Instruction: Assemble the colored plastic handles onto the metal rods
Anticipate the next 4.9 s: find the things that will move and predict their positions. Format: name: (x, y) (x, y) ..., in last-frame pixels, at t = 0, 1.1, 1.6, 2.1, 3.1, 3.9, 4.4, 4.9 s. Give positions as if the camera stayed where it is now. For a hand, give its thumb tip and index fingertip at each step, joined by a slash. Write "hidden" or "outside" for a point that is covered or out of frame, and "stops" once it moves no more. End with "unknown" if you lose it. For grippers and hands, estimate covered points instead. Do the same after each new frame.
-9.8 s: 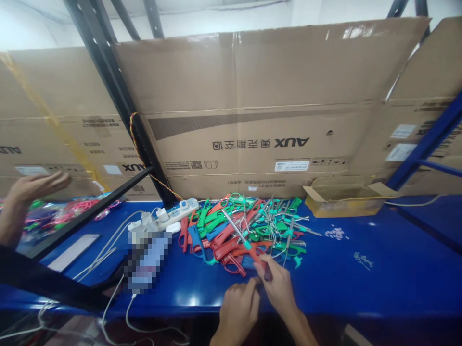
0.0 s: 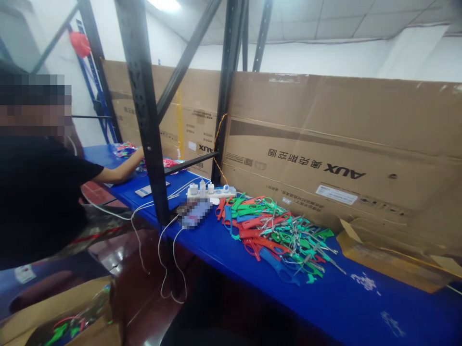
red plastic handle shell: hidden hidden hidden hidden (241, 220) (269, 265) (269, 270) (269, 270)
small purple-handled screwdriver: hidden hidden hidden outside (330, 290) (304, 284) (311, 282) (319, 275)

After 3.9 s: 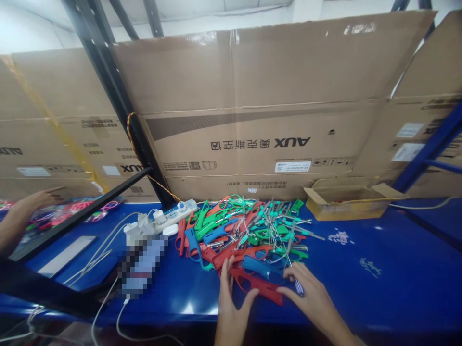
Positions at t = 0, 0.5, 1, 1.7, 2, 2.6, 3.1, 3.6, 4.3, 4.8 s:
metal rod with green collar and wires: hidden hidden (238, 193) (262, 215) (262, 213) (262, 216) (261, 216) (262, 218) (264, 226) (265, 225)
small purple-handled screwdriver: (297, 284) (302, 279) (308, 269) (279, 218) (281, 218) (280, 218) (280, 221) (280, 223) (269, 233) (267, 232)
left hand: (249, 285)/(227, 259) (248, 219)/(249, 216) (230, 199)/(232, 201) (251, 220)/(257, 216) (249, 218)/(252, 217) (252, 221)/(254, 222) (247, 217)/(252, 216) (254, 222)/(253, 221) (256, 227)/(256, 228) (256, 227)/(259, 225)
right hand: (277, 286)/(284, 283) (287, 271)/(288, 270) (294, 262)/(291, 262) (268, 211)/(267, 213) (269, 210)/(267, 214) (269, 211)/(267, 214) (266, 213)/(264, 218) (265, 217)/(264, 221) (255, 229)/(252, 225) (257, 227)/(251, 224)

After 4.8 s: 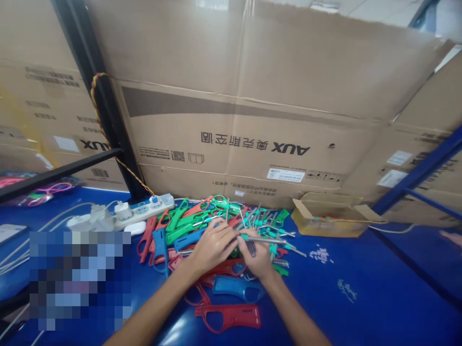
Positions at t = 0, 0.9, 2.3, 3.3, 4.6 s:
metal rod with green collar and wires: (250, 238) (247, 229) (244, 234) (240, 235) (240, 236)
small purple-handled screwdriver: (251, 247) (253, 250) (261, 240) (258, 241) (257, 247)
right hand: (241, 239)/(234, 235) (241, 240)/(240, 240) (249, 231)/(241, 231) (243, 239)/(244, 232) (244, 241)/(241, 237)

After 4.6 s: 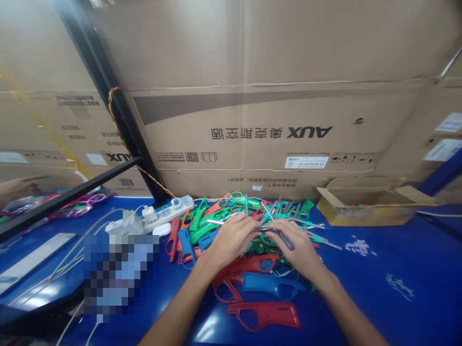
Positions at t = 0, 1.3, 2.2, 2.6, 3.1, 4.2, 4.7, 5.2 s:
metal rod with green collar and wires: (263, 229) (264, 227) (252, 225) (252, 228) (253, 226) (252, 221) (254, 232) (250, 228)
small purple-handled screwdriver: (284, 239) (284, 239) (267, 231) (271, 235) (266, 227) (272, 226) (271, 236) (270, 236)
left hand: (262, 232)/(261, 228) (262, 231)/(264, 228) (251, 228)/(248, 231) (253, 232)/(253, 228) (253, 232)/(256, 231) (247, 225)/(253, 222) (250, 233)/(256, 228) (245, 227)/(251, 222)
right hand: (268, 234)/(264, 230) (270, 232)/(264, 229) (258, 228)/(253, 223) (259, 232)/(257, 228) (260, 231)/(256, 228) (258, 223)/(256, 224) (258, 232)/(256, 230) (256, 235)/(256, 228)

